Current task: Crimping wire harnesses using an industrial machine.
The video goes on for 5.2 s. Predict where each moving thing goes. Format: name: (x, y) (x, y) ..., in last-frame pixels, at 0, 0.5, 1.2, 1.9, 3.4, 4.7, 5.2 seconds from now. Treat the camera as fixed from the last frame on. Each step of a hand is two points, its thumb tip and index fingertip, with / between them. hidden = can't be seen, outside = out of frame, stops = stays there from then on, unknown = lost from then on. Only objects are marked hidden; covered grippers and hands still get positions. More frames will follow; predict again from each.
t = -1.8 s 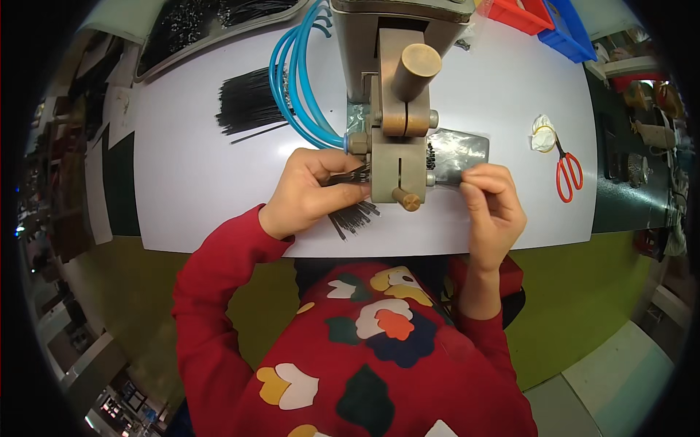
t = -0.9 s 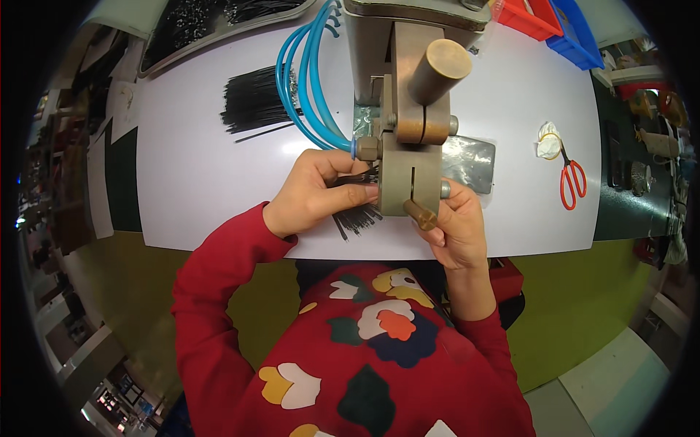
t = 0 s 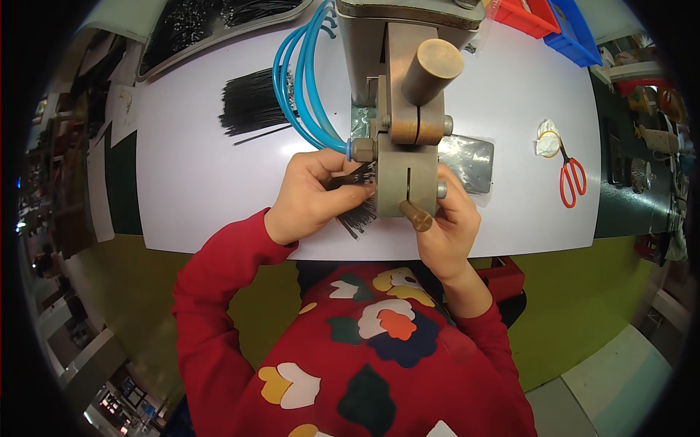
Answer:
left hand: (365, 192)/(370, 182) (368, 189)/(368, 184) (371, 194)/(366, 196) (363, 194)/(374, 185) (368, 189)/(372, 183) (366, 185)/(364, 186) (368, 189)/(370, 181)
right hand: (403, 193)/(405, 190) (410, 193)/(410, 189) (452, 187)/(460, 181) (463, 191)/(470, 187) (405, 190)/(405, 186) (414, 200)/(417, 196) (403, 192)/(405, 186)

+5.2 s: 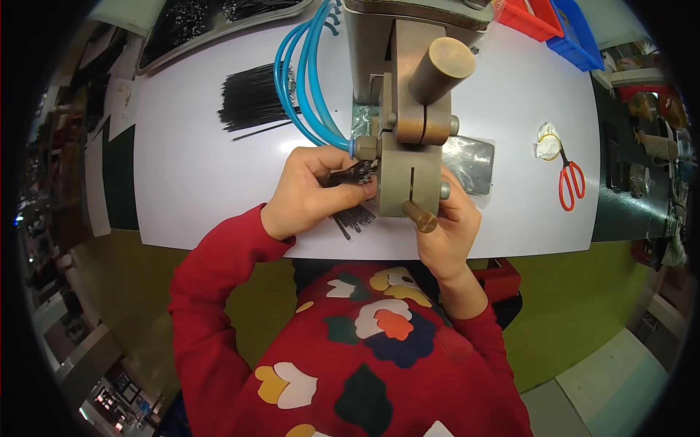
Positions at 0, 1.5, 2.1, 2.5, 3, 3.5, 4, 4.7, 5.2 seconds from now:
right hand: (404, 191)/(405, 186) (458, 188)/(460, 185) (405, 191)/(411, 188) (404, 192)/(413, 187) (404, 194)/(414, 191) (407, 194)/(413, 190) (426, 198)/(421, 197) (405, 194)/(407, 189) (410, 192)/(414, 186)

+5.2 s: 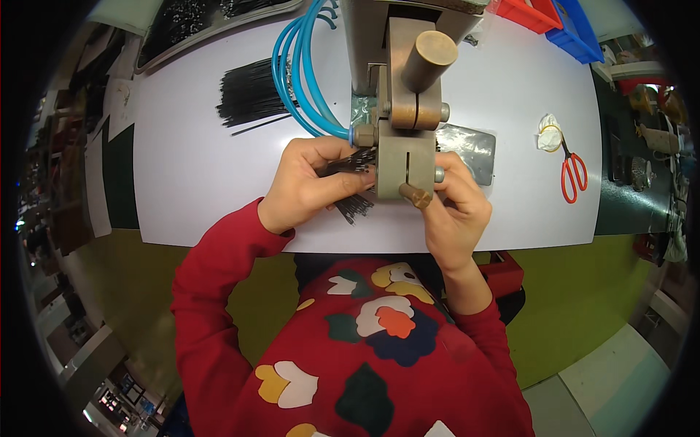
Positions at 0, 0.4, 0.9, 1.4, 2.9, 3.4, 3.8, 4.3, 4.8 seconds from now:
left hand: (362, 179)/(367, 174) (362, 185)/(374, 173) (364, 183)/(370, 173) (361, 173)/(360, 175) (369, 170)/(377, 162) (371, 169)/(373, 164) (370, 180)/(370, 169) (368, 176)/(368, 167) (365, 182)/(356, 177)
right hand: (411, 184)/(415, 178) (472, 180)/(473, 172) (457, 186)/(460, 182) (401, 180)/(408, 179) (405, 187)/(408, 183) (404, 182)/(405, 178) (401, 185)/(402, 181) (417, 185)/(416, 179) (439, 182)/(431, 175)

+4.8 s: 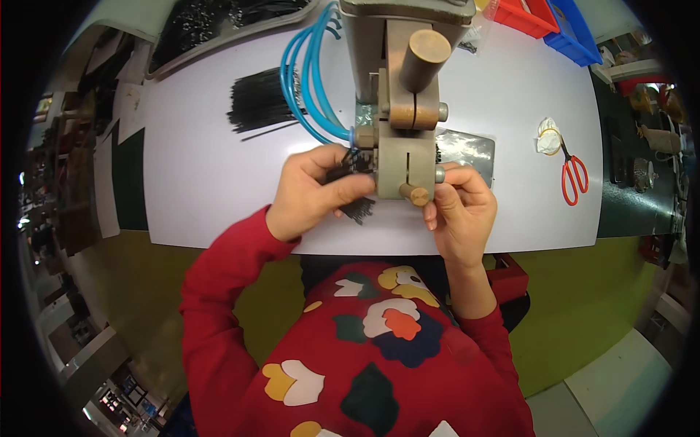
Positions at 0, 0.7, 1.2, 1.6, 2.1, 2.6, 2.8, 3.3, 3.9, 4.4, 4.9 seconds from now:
bundle of thin black wires: (352, 187) (365, 230) (352, 200) (347, 191) (351, 178) (356, 184) (356, 183) (356, 186) (340, 186) (328, 185) (330, 178)
left hand: (369, 186)/(361, 181) (383, 241)/(360, 228) (365, 208)/(355, 198) (359, 195)/(362, 176) (364, 171)/(369, 171) (370, 176)/(375, 172) (371, 179)/(375, 174) (369, 182)/(377, 173) (352, 188)/(359, 140) (331, 168)/(338, 155) (334, 161)/(337, 151)
right hand: (440, 185)/(432, 179) (399, 225)/(393, 218) (469, 191)/(475, 185) (464, 188)/(470, 185) (407, 185)/(410, 182) (405, 187)/(409, 183) (405, 188)/(409, 184) (417, 192)/(413, 188) (442, 192)/(450, 187) (436, 185)/(444, 182) (444, 185)/(453, 185)

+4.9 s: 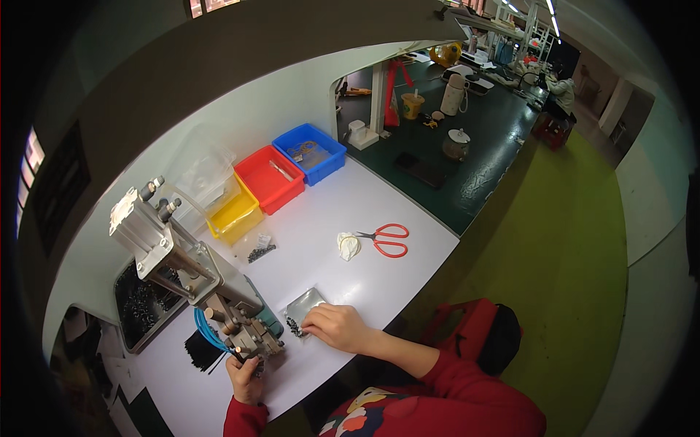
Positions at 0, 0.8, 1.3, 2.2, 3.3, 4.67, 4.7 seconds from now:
bundle of thin black wires: (258, 367) (259, 368) (255, 370) (254, 354) (265, 364) stops
left hand: (252, 357)/(252, 352) (254, 355)/(250, 349) (249, 358)/(245, 352) (261, 351)/(266, 342) (270, 354)/(272, 354) (273, 354)/(278, 350) (273, 355)/(277, 351)
right hand: (308, 329)/(312, 325) (309, 338)/(312, 333) (306, 340)/(309, 335) (304, 332)/(303, 329) (286, 347)/(284, 342) (292, 341)/(293, 348) (292, 342)/(293, 348)

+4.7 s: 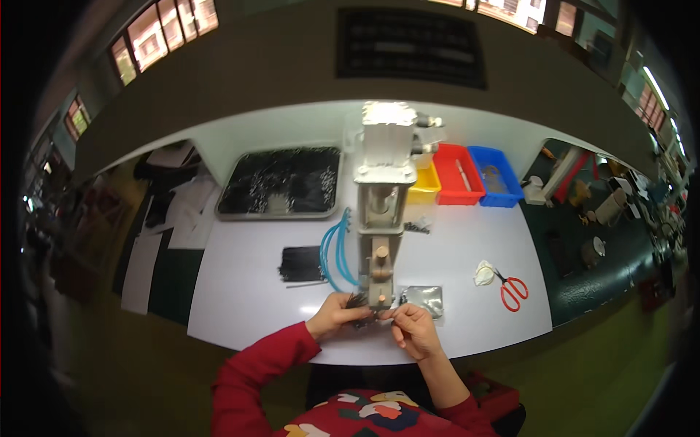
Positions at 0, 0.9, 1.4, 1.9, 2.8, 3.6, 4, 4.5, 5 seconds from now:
bundle of thin black wires: (358, 309) (358, 371) (354, 390) (338, 318) (352, 310) (357, 310) stops
left hand: (367, 311)/(371, 310) (366, 368)/(357, 369) (360, 385)/(355, 383) (350, 316)/(346, 322) (363, 308)/(364, 310) (367, 310)/(370, 311) stops
right hand: (396, 313)/(391, 319) (377, 362)/(374, 359) (373, 382)/(371, 379) (429, 324)/(430, 321) (439, 318)/(439, 309) (424, 321)/(425, 319) (390, 313)/(390, 310) (389, 312)/(391, 307) (400, 312)/(398, 313)

